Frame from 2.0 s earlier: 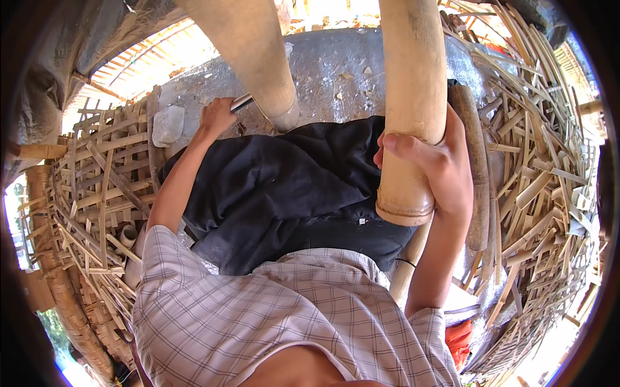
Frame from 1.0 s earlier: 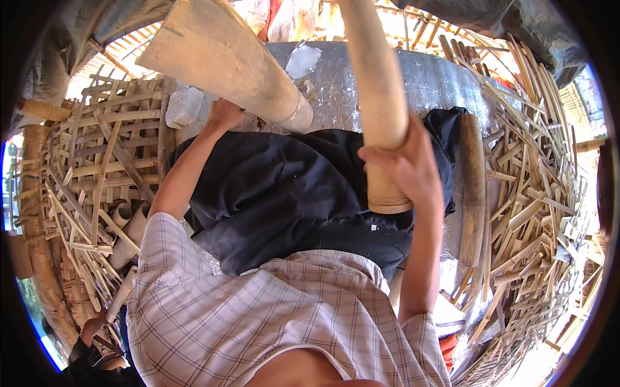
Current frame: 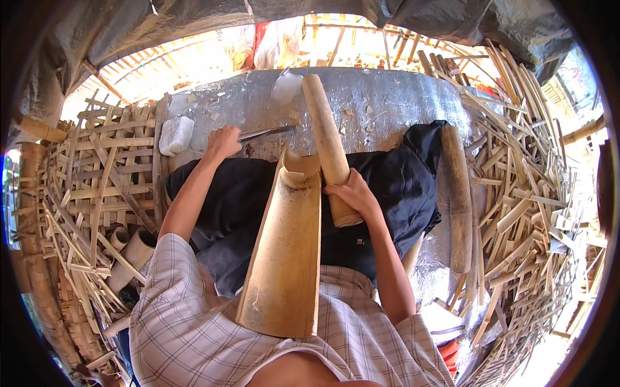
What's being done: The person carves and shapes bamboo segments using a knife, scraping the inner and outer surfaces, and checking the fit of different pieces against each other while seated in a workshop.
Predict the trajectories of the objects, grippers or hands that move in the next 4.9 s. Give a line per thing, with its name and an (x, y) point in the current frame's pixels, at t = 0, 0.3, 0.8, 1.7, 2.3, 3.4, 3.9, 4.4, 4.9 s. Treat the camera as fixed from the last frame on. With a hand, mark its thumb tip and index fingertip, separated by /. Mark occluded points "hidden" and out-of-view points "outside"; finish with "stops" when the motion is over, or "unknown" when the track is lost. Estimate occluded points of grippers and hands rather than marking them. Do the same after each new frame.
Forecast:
metal-handled knife: (257, 134) (258, 132) (261, 119) (231, 131) stops
round bamboo club: (329, 143) (329, 144) (341, 147) (357, 149) (354, 147) (409, 160) (379, 125) (351, 125) (351, 125)
half-split bamboo section: (289, 242) (289, 242) (289, 242) (285, 213) (263, 120) (262, 113) stops
left hand: (235, 142)/(236, 137) (236, 141)/(236, 135) (240, 143)/(242, 138) (279, 147)/(270, 156) (215, 101)/(219, 106) (315, 254)/(316, 243) (341, 181)/(339, 173) (287, 97)/(286, 96) (280, 97)/(284, 86)
right hand: (326, 188)/(343, 177) (327, 188)/(342, 176) (336, 186)/(343, 177) (358, 175)/(346, 180) (356, 176)/(343, 179) (406, 207)/(407, 203) (364, 146)/(364, 146) (347, 171)/(354, 169) (323, 70)/(324, 68)

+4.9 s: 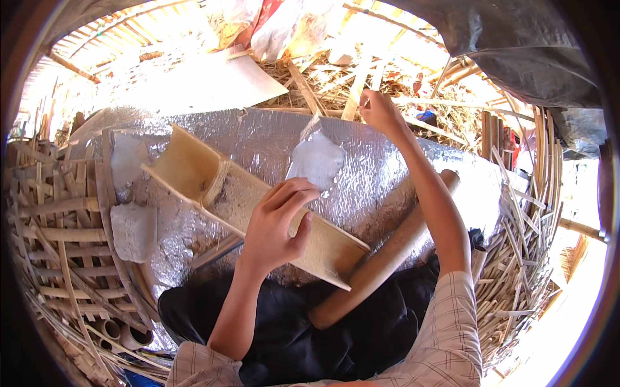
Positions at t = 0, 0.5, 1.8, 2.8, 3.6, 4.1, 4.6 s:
narrow bamboo strip: (359, 79) (355, 84) (371, 67) (501, 273) (433, 309) (407, 257) (412, 271)
left hand: (306, 215)/(316, 198) (316, 209)/(312, 175) (333, 203)/(318, 183) (321, 224)/(330, 220) (386, 301)/(397, 277) (376, 290)/(378, 256) (376, 291)/(382, 263)
right hand: (364, 109)/(365, 104) (354, 116)/(352, 115) (410, 77)/(407, 81) (476, 321)/(484, 308) (391, 343)/(406, 334) (377, 327)/(392, 309) (381, 327)/(383, 306)

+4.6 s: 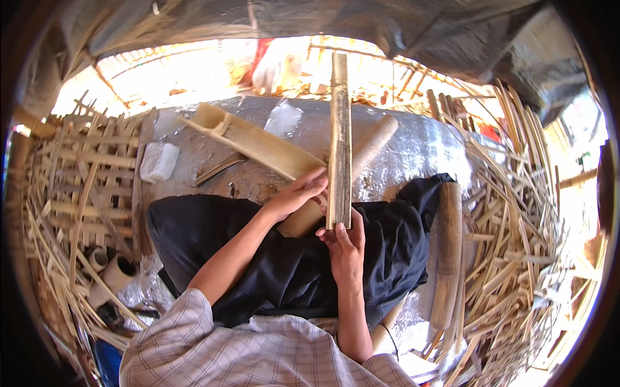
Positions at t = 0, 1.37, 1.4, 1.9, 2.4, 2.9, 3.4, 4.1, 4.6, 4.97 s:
metal-handled knife: (221, 167) (221, 167) (221, 167) (221, 167) (221, 167) (221, 167) (236, 164) (250, 212) (227, 142) (174, 136)
half-split bamboo section: (257, 145) (257, 145) (257, 145) (257, 145) (257, 145) (257, 145) (257, 145) (257, 145) (250, 140) (261, 131)
left hand: (327, 183)/(335, 173) (267, 145)/(271, 153) (262, 147)/(266, 153) (255, 139)/(256, 142) (250, 149)/(243, 141) (239, 149)/(237, 140) (228, 174)/(225, 162) (230, 221)/(237, 206) (236, 166)/(243, 166) (202, 146)/(205, 150)
right hand: (340, 222)/(340, 205) (296, 193)/(295, 186) (289, 199)/(287, 191) (324, 193)/(323, 191) (320, 192)/(319, 191) (316, 196)/(316, 195) (313, 196)/(313, 194) (318, 191)/(319, 174) (317, 192)/(319, 184) (338, 158)/(336, 151)

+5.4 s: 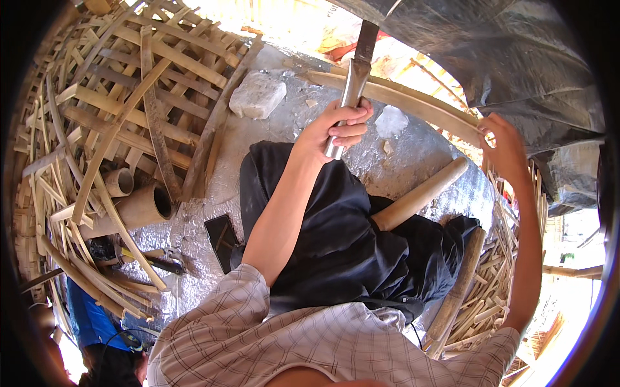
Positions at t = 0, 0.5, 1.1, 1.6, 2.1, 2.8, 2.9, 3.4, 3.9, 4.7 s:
metal-handled knife: (356, 82) (332, 79) (398, 113) (376, 98) (377, 90) (368, 90) (365, 89) (367, 98) (355, 141) (331, 134)
half-split bamboo section: (402, 97) (444, 109) (413, 101) (364, 62) (369, 61) (345, 47) (339, 45) (326, 44) (317, 58) (347, 78)
left hand: (361, 110)/(367, 112) (332, 94)/(340, 93) (398, 130)/(392, 101) (372, 104)/(359, 105) (370, 108)/(361, 111) (361, 104)/(356, 106) (356, 101)/(352, 104) (351, 103)/(350, 103) (330, 101)/(335, 101) (330, 96)/(339, 103)
right hand: (483, 137)/(483, 130) (542, 110)/(543, 109) (477, 59)/(464, 42) (444, 127)/(440, 124) (408, 139)/(408, 128) (388, 129)/(392, 119) (392, 126)/(400, 113) (417, 141)/(427, 134) (404, 162)/(409, 145) (450, 171)/(442, 161)

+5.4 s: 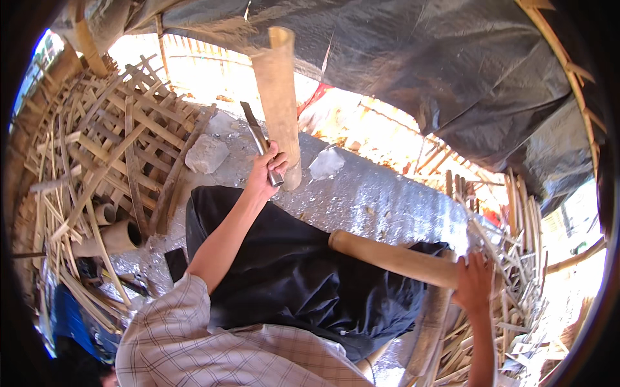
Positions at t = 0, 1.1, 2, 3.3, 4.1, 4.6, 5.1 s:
metal-handled knife: (261, 142) (299, 130) (298, 132) (244, 125) (297, 53) (286, 51) (259, 171)
round bamboo club: (407, 263) (421, 281) (449, 124) (419, 108) (379, 99) (327, 178) (321, 189)
half-split bamboo section: (278, 106) (339, 130) (333, 128) (325, 135) stops
left hand: (271, 142)/(270, 150) (308, 143)/(306, 146) (309, 143)/(304, 146) (234, 130)/(249, 158) (283, 53)/(269, 77) (291, 54)/(282, 64) (265, 172)/(259, 176)
right hand: (457, 289)/(463, 261) (424, 311)/(410, 313) (448, 265)/(470, 226) (428, 214)/(459, 184) (377, 193)/(406, 176) (327, 219)/(345, 200) (330, 235)/(346, 220)

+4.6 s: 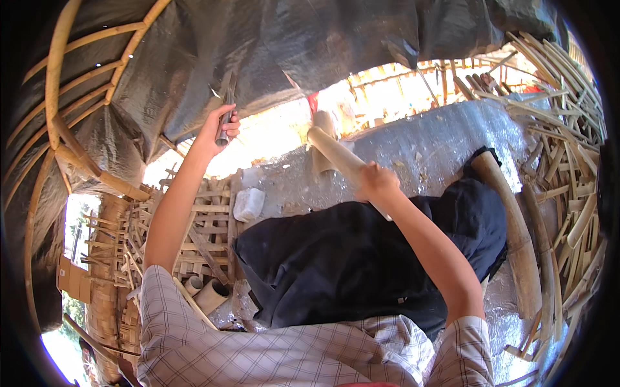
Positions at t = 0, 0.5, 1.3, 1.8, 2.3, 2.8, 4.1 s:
metal-handled knife: (228, 106) (298, 193) (276, 170) (280, 171) (291, 164) (295, 158) (264, 165)
round bamboo club: (346, 163) (359, 176) (405, 177) stops
half-split bamboo section: (325, 131) (325, 131) (325, 131) (308, 146) (313, 146) (297, 146) (267, 100)
left hand: (232, 105)/(233, 115) (303, 191)/(301, 196) (286, 168)/(285, 171) (290, 170)/(292, 173) (297, 169)/(293, 171) (300, 167)/(293, 168) (277, 175)/(275, 174)
right hand: (359, 195)/(368, 170) (381, 209)/(390, 187) (352, 133)/(351, 128) (356, 149)/(356, 150) (355, 153)/(352, 153) (341, 151)/(341, 151) (348, 153)/(339, 142)

